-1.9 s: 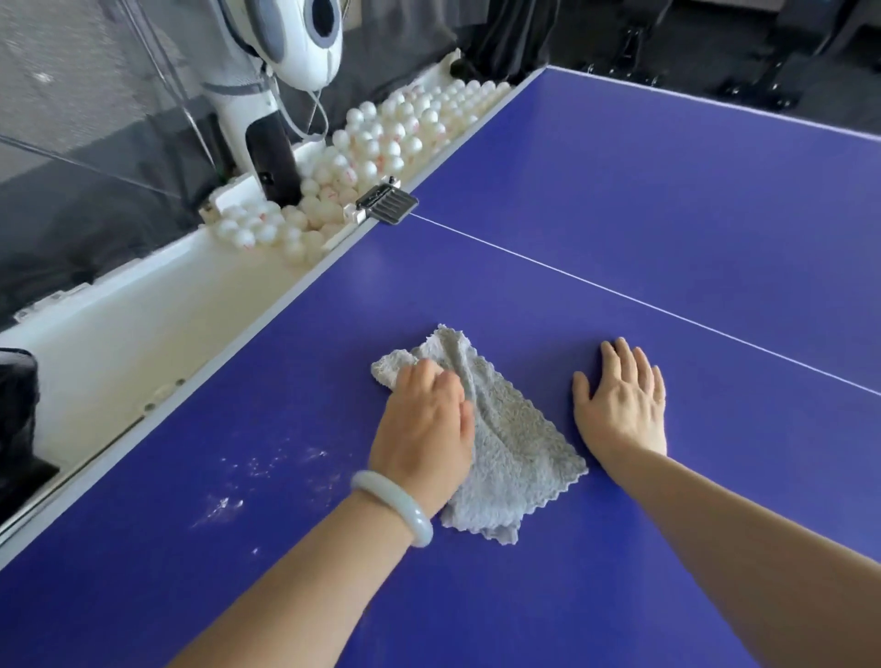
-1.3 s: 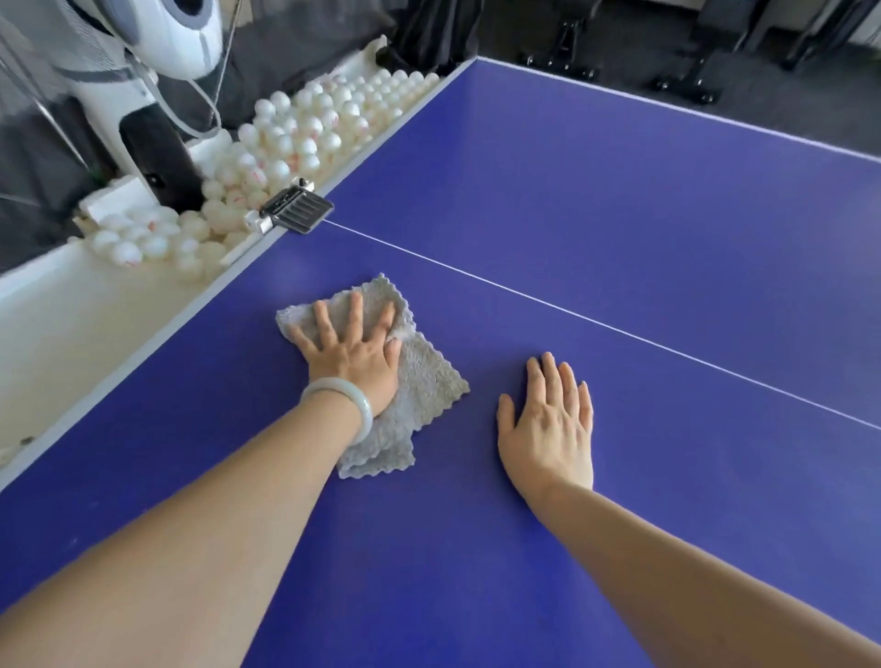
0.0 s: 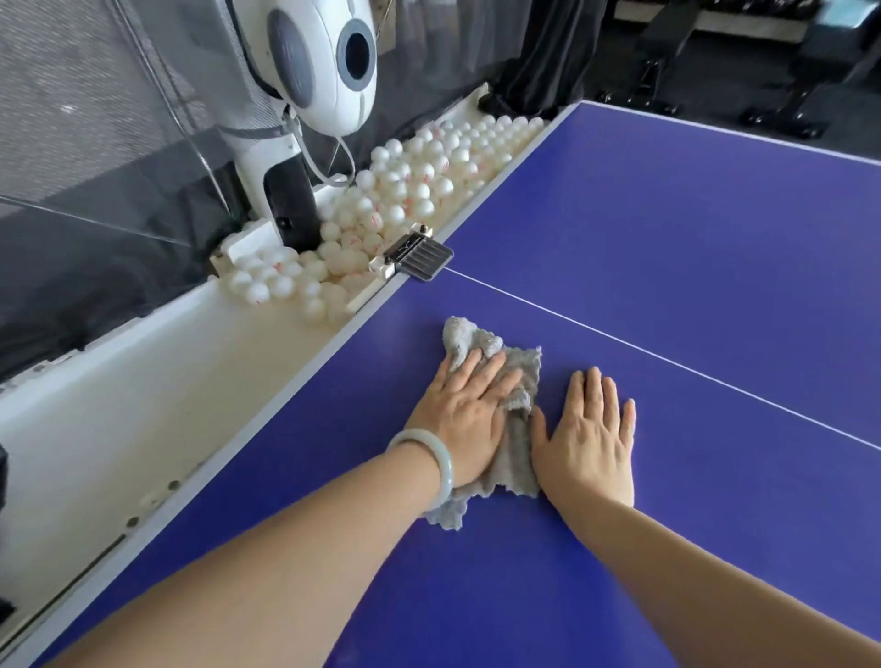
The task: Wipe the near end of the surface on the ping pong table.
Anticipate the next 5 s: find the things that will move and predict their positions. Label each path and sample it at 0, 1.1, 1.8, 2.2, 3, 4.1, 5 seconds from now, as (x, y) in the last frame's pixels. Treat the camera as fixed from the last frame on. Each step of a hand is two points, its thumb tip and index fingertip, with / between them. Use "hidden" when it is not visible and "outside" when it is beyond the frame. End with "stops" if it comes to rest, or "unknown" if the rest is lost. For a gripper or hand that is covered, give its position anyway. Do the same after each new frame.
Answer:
gray cleaning cloth: (489, 420) (500, 619) (428, 564) (442, 459) outside outside outside
left hand: (500, 402)/(514, 360) (548, 620)/(506, 524) outside outside outside outside outside
right hand: (539, 405)/(588, 370) (542, 567)/(518, 517) (380, 531)/(390, 466) (399, 428)/(404, 389) outside outside/(507, 591) outside

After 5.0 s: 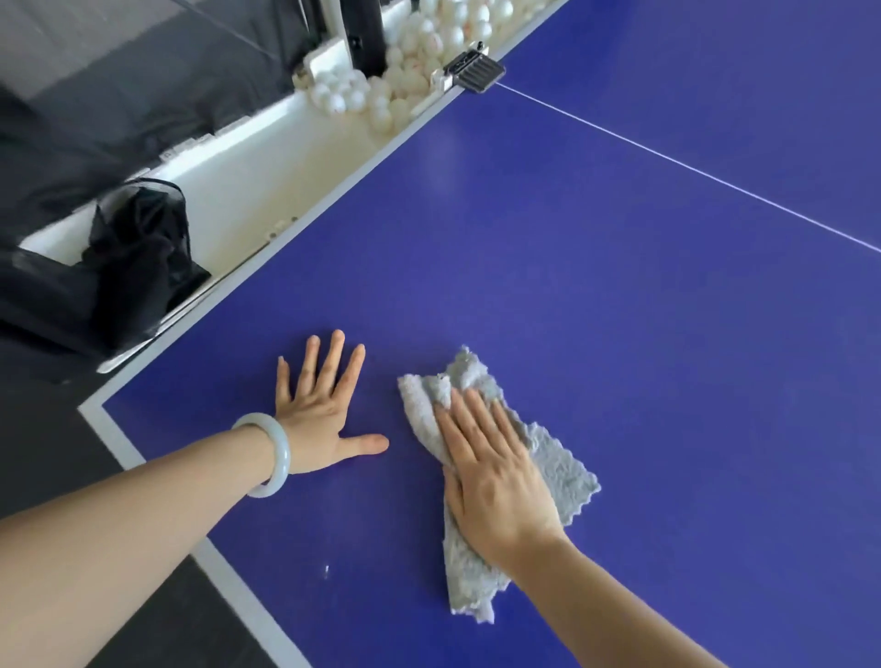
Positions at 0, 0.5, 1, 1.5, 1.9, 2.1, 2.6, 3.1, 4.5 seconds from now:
gray cleaning cloth: (493, 475) (472, 476) (462, 472) (363, 545) (412, 632) (376, 616) (424, 543) (352, 470) (199, 488)
left hand: (388, 441)/(354, 345) (385, 441)/(355, 346) (370, 411)/(362, 347) (223, 414)/(215, 363) (214, 417)/(221, 362) (218, 411)/(224, 359) (175, 385)/(209, 353) (134, 430)/(115, 372) (68, 403)/(101, 382)
right hand: (458, 464)/(448, 409) (437, 459)/(428, 401) (429, 444)/(439, 389) (336, 504)/(369, 444) (380, 595)/(420, 532) (339, 571)/(406, 524) (391, 514)/(444, 462) (319, 448)/(350, 391) (146, 499)/(155, 442)

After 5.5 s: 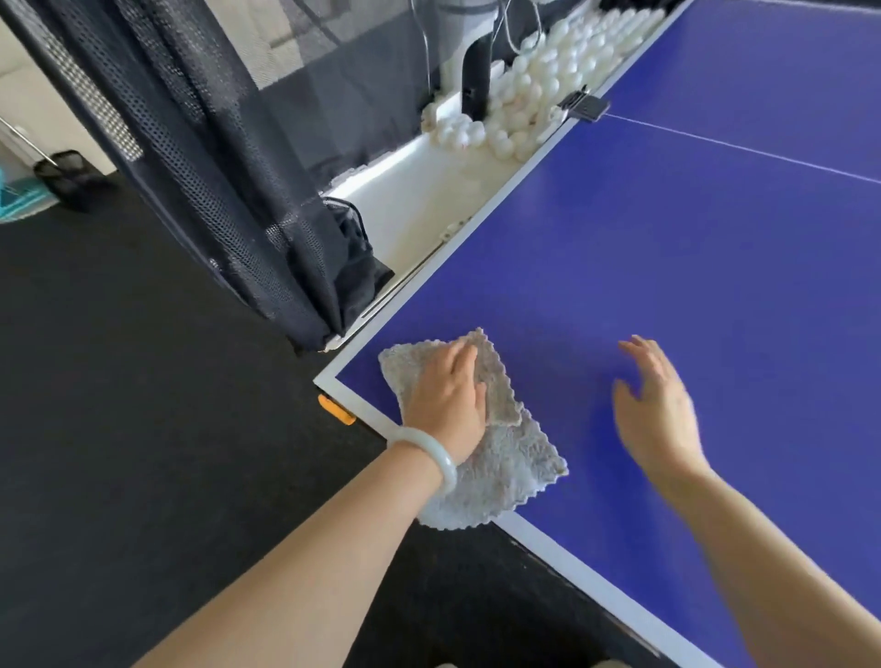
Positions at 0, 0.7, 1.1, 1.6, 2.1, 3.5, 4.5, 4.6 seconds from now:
gray cleaning cloth: (471, 430) (554, 472) (481, 413) (479, 403) (638, 506) (785, 531) (502, 263) (545, 248)
left hand: (477, 374)/(470, 336) (595, 481)/(580, 423) (520, 407)/(505, 360) (516, 384)/(507, 342) (684, 501)/(690, 448) (860, 526)/(865, 470) (533, 224)/(513, 203) (571, 212)/(553, 190)
right hand: (625, 387)/(623, 345) (722, 407)/(748, 368) (722, 404)/(749, 363) (722, 402)/(747, 365) (801, 458)/(805, 401) outside (720, 263)/(742, 245) (726, 261)/(747, 243)

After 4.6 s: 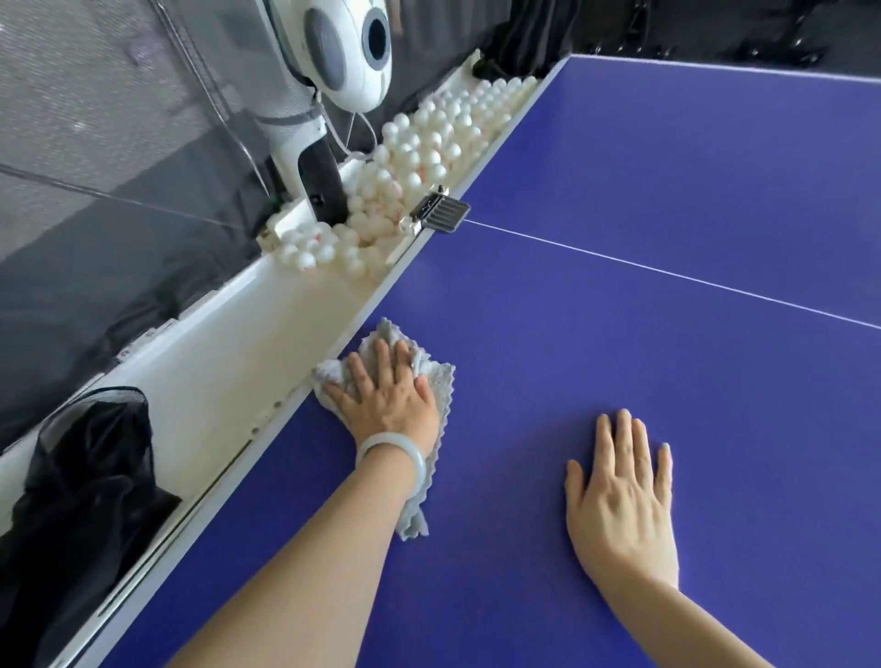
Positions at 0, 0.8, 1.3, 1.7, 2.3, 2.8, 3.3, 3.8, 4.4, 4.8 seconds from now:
gray cleaning cloth: (396, 410) (518, 407) (509, 414) (486, 353) (498, 303) (624, 389) (577, 554) outside outside (801, 501)
left hand: (412, 376)/(393, 343) (560, 357)/(555, 321) (413, 364)/(419, 331) (410, 373)/(415, 355) (412, 369)/(420, 350) (410, 363)/(417, 344) (409, 373)/(410, 344) (621, 484)/(628, 436) (724, 453)/(713, 397) (730, 453)/(702, 405)
right hand: (589, 459)/(617, 417) (588, 460)/(609, 418) (586, 442)/(599, 414) (429, 297)/(436, 267) (448, 272)/(458, 247) (602, 340)/(621, 307) (556, 507)/(563, 453) (693, 619)/(707, 548) outside (778, 447)/(759, 397)

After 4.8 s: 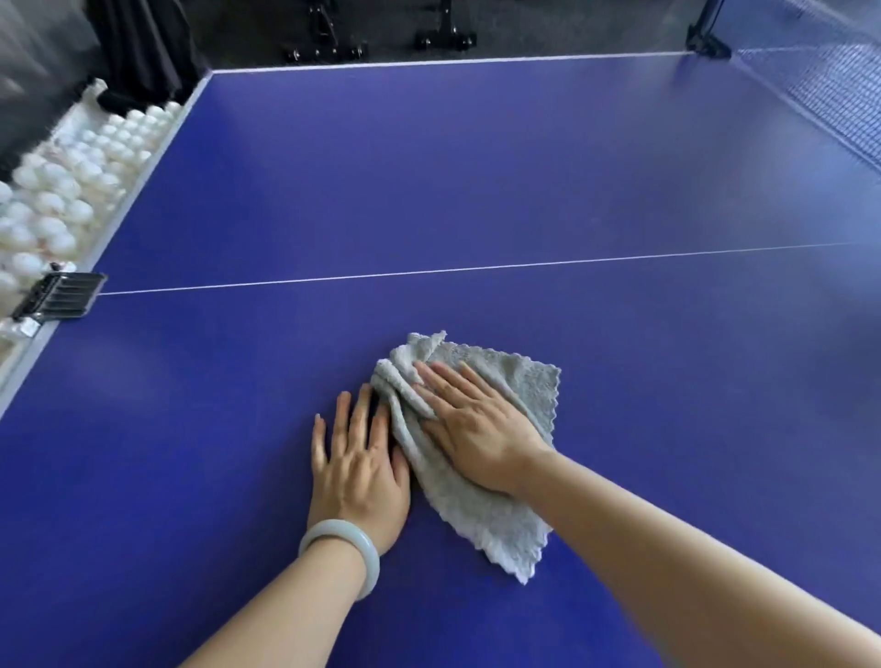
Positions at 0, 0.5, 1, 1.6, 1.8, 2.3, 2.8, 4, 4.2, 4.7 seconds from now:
gray cleaning cloth: (479, 441) (417, 381) (621, 361) outside (609, 667) outside outside outside outside outside
left hand: (396, 440)/(382, 398) (394, 440)/(376, 411) (392, 436)/(378, 396) (431, 457)/(416, 412) (522, 490)/(518, 435) (640, 632)/(607, 548) (659, 634)/(621, 555) (837, 646)/(832, 570) (827, 566)/(802, 488) (756, 432)/(720, 376)
right hand: (431, 413)/(416, 371) (377, 360)/(362, 329) (592, 328)/(613, 300) (858, 530)/outside (572, 630)/(586, 551) outside/(844, 623) outside outside outside outside

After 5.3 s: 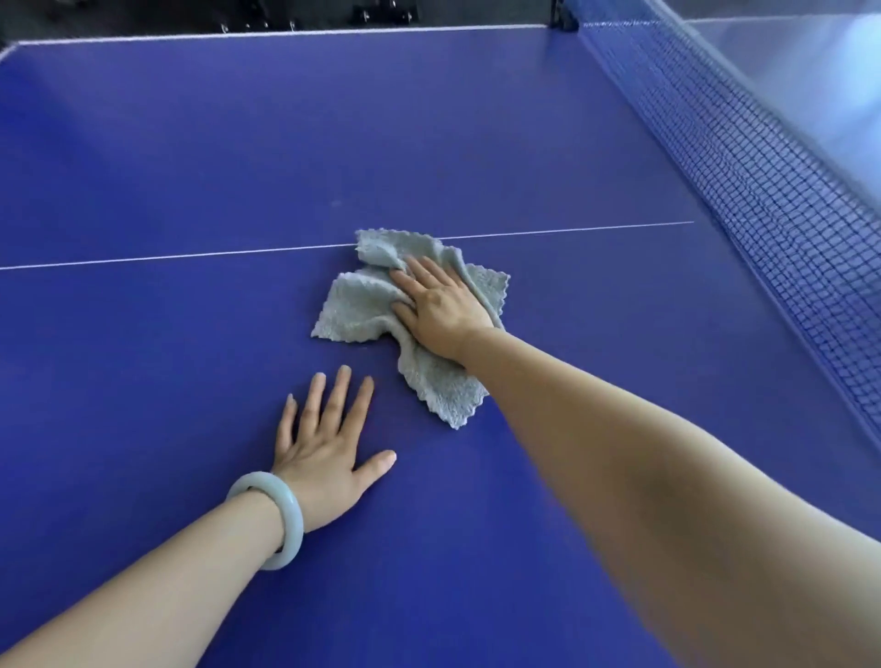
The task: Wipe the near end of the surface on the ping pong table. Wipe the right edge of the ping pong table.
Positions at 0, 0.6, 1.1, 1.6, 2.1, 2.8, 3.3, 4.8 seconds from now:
gray cleaning cloth: (420, 314) (763, 404) outside outside outside hidden hidden hidden
left hand: (391, 444)/(360, 374) (386, 443)/(361, 375) outside/(584, 557) outside/(583, 553) outside unknown
right hand: (396, 300)/(398, 268) (726, 364)/(758, 337) outside outside outside unknown

